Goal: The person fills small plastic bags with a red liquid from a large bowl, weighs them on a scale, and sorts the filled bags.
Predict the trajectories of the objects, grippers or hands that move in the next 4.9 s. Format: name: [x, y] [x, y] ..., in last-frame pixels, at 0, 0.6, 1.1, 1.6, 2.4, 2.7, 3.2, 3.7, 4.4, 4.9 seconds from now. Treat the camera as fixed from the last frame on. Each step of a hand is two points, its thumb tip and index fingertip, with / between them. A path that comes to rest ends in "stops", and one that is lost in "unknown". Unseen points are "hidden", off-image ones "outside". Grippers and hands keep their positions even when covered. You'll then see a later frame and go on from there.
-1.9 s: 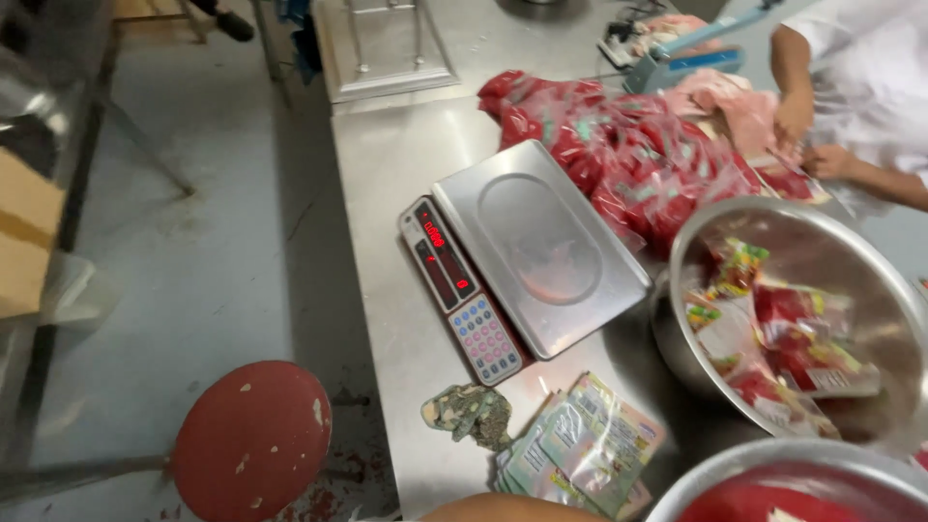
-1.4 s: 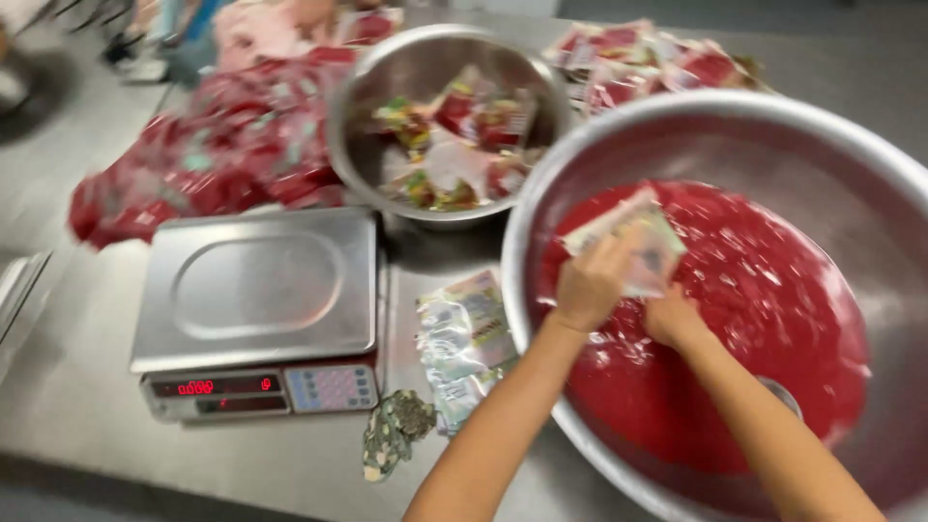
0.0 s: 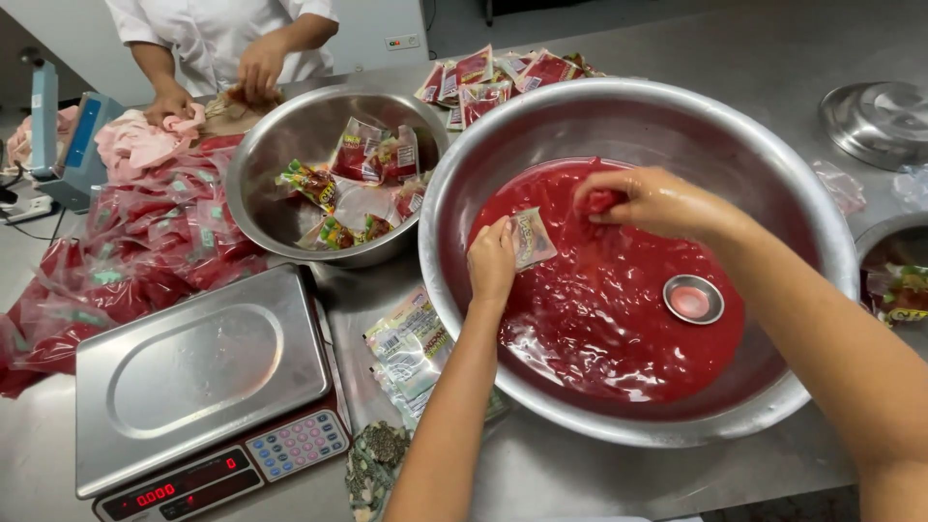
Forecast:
printed plastic pouch: [528, 239] [519, 263] [525, 248] [327, 258] [185, 359] [188, 353] [197, 351] [312, 263] [177, 382] [174, 379]
small round metal dish: [693, 300] [693, 300] [693, 300] [693, 300] [693, 300] [693, 300] [693, 300] [693, 300] [624, 246] [541, 264]
left hand: [508, 227]/[508, 219] [500, 232]/[506, 235] [507, 224]/[509, 226] [278, 254]/[285, 241] [248, 320]/[214, 309] [232, 326]/[217, 312] [215, 308]/[219, 308] [265, 238]/[267, 222] [202, 342]/[179, 332] [217, 353]/[183, 334]
right hand: [588, 224]/[570, 205] [541, 257]/[507, 252] [549, 207]/[534, 200] [547, 289]/[532, 272] [541, 249]/[534, 245] [550, 263]/[532, 267] [542, 261]/[535, 256] [601, 246]/[602, 230] [653, 211]/[658, 201] [598, 202]/[586, 190]

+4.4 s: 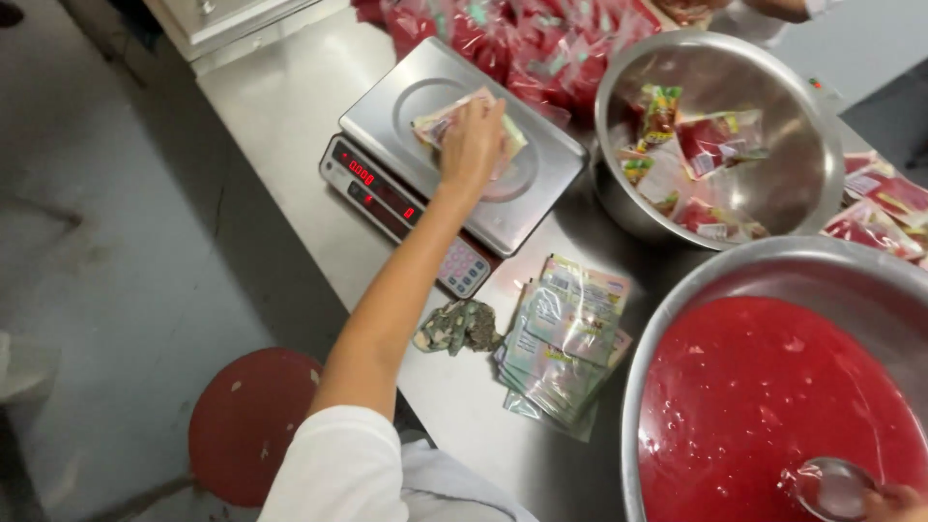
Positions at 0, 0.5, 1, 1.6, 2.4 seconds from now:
printed plastic pouch: [461, 130] [463, 127] [462, 126] [772, 254] [737, 353]
small round metal dish: [837, 489] [806, 421] [793, 413] [750, 392] [780, 404]
left hand: [502, 129]/[501, 105] [496, 145]/[505, 110] [500, 125]/[498, 122] [796, 210]/[806, 223] [775, 321]/[763, 329]
right hand: [857, 487]/[872, 487] [846, 426]/[851, 404] [820, 432]/[833, 436] [748, 409]/[752, 409] [778, 418]/[781, 416]

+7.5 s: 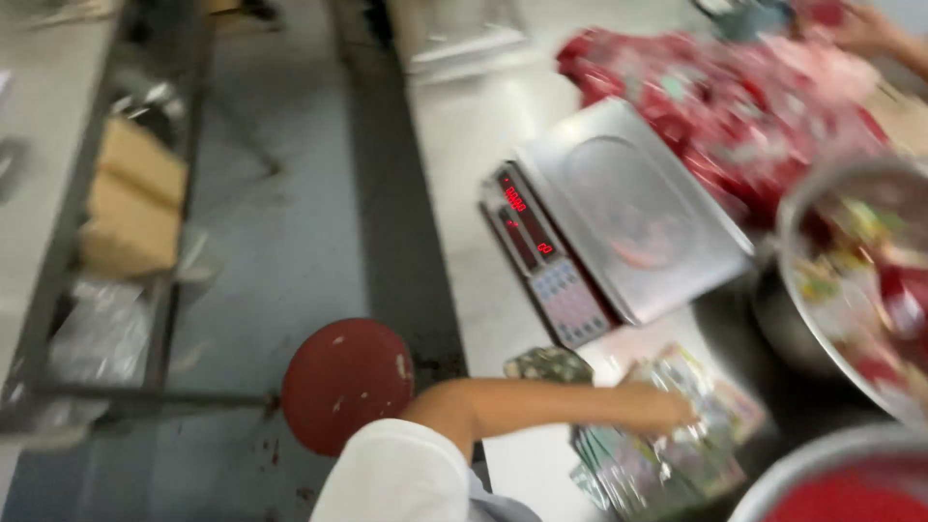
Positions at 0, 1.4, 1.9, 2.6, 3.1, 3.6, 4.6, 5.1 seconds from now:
printed plastic pouch: [699, 399] [693, 384] [691, 374] [784, 405] [778, 416] [723, 360] [809, 355] [731, 422]
left hand: [682, 420]/[698, 411] [651, 413]/[663, 408] [656, 396]/[658, 404] [746, 435]/[757, 438] [739, 426]/[747, 427] [702, 352]/[726, 339] [797, 446]/[849, 449] [756, 395]/[743, 384]

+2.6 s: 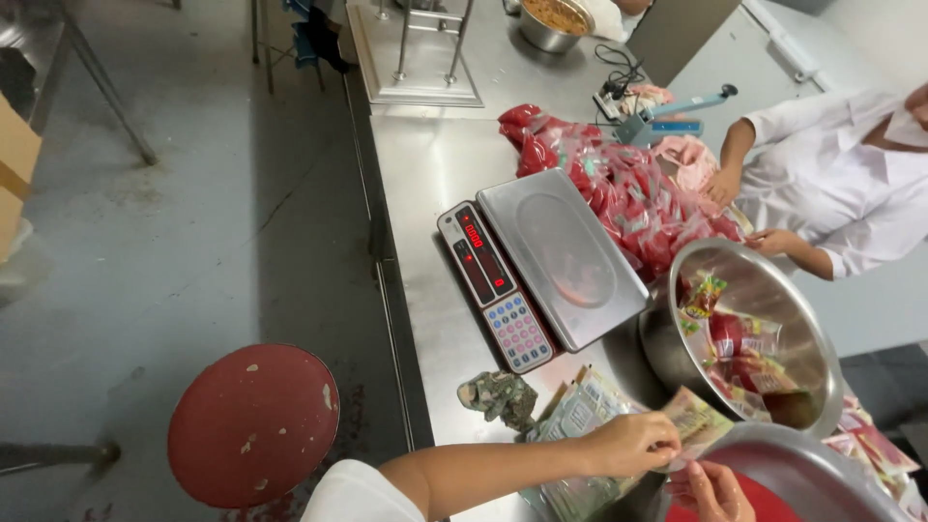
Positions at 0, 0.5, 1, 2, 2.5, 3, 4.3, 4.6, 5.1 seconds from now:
printed plastic pouch: [692, 428] [687, 437] [646, 395] [706, 390] [666, 440] [478, 474] [722, 391] [750, 423] outside
left hand: [670, 452]/[675, 454] [661, 446]/[667, 447] [633, 388]/[649, 377] [703, 458]/[741, 456] [685, 418]/[672, 411] [781, 488]/[775, 492] [707, 467]/[743, 424] [749, 451]/[778, 450] outside/[825, 520]
right hand: [693, 464]/[683, 470] [697, 473]/[696, 480] [669, 430]/[681, 438] [744, 430]/[717, 368] [697, 428]/[652, 394] [561, 440]/[562, 436] [751, 434]/[731, 380] [734, 463]/[715, 437] outside

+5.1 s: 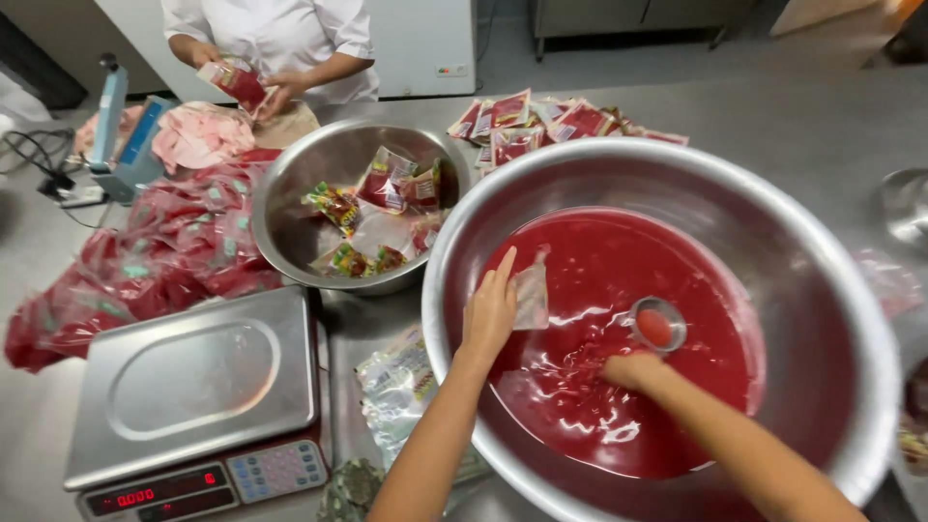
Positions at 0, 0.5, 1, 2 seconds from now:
printed plastic pouch: [525, 294] [512, 266] [499, 286] [507, 296]
left hand: [510, 286]/[514, 250] [499, 266]/[507, 235] [486, 284]/[485, 258] [496, 284]/[503, 269]
right hand: [600, 377]/[601, 367] [553, 319]/[557, 316] [566, 393]/[544, 368] [557, 297]/[547, 281]

